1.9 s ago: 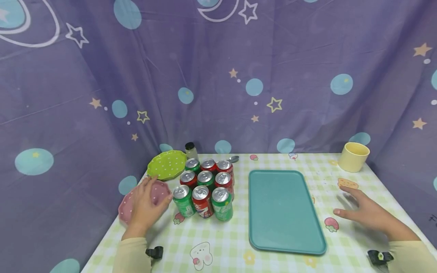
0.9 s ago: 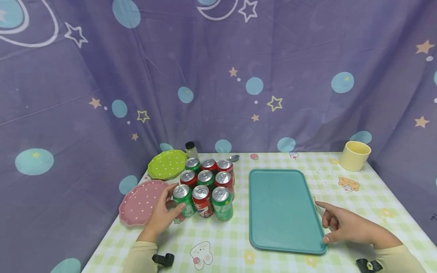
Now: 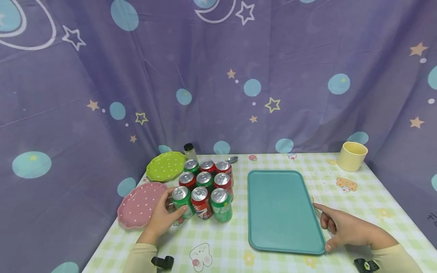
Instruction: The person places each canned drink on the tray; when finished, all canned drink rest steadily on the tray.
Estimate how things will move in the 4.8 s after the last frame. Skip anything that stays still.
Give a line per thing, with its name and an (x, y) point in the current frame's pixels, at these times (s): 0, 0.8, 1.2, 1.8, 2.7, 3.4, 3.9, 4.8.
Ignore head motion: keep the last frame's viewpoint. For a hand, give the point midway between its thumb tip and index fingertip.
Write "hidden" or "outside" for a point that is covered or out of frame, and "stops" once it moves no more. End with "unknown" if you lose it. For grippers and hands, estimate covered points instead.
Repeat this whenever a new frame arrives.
green soda can: (182, 202) (178, 199) (170, 193) (212, 178) (278, 168) (292, 172) (296, 174) (297, 173)
left hand: (178, 197) (173, 194) (162, 188) (205, 171) (275, 162) (289, 165) stops

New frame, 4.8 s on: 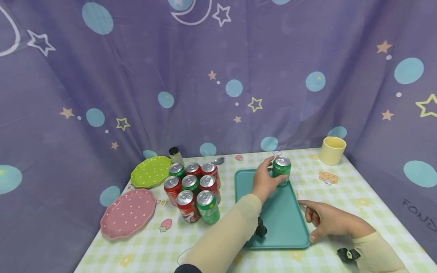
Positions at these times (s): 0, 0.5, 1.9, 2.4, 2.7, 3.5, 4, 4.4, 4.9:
left hand: (275, 165) (273, 163) (164, 191) (174, 198) (180, 202) (184, 204) (184, 205) (184, 205) (177, 202)

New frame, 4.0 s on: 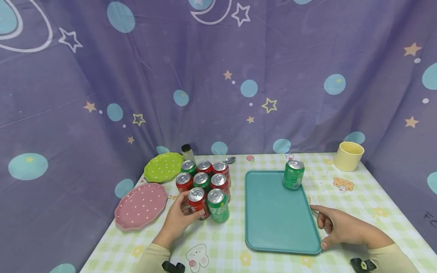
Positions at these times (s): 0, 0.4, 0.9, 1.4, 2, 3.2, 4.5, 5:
red cola can: (199, 203) (198, 203) (193, 200) (184, 191) (201, 175) (269, 176) (275, 172) (276, 172)
left hand: (195, 201) (194, 202) (188, 198) (177, 189) (196, 173) (264, 172) (271, 168) (270, 168)

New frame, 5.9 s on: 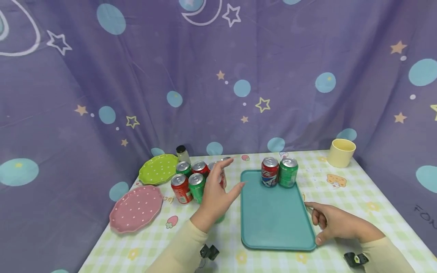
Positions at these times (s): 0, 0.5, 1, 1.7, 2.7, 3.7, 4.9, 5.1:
green soda can: (220, 218) (220, 218) (212, 206) (213, 206) (211, 205) (223, 192) (252, 174) (252, 174)
left hand: (234, 171) (208, 186) (206, 198) (208, 202) (205, 201) (217, 189) (247, 169) (247, 169)

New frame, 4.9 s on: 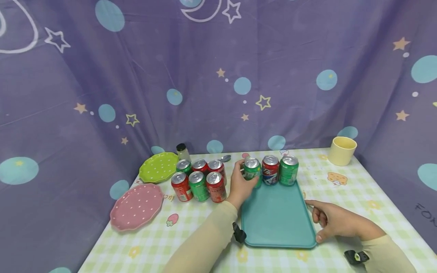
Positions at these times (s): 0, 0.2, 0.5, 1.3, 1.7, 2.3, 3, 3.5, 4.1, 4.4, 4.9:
left hand: (247, 167) (247, 167) (247, 165) (246, 161) (233, 165) (179, 175) (173, 181) (176, 183) (177, 186) (177, 185) (172, 185)

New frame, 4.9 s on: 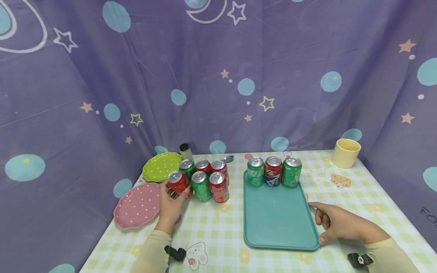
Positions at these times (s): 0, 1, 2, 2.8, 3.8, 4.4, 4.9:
red cola can: (180, 185) (190, 173) (256, 177) (289, 186) (296, 186) stops
left hand: (175, 184) (187, 173) (253, 175) (285, 183) (291, 183) (284, 179) (248, 170)

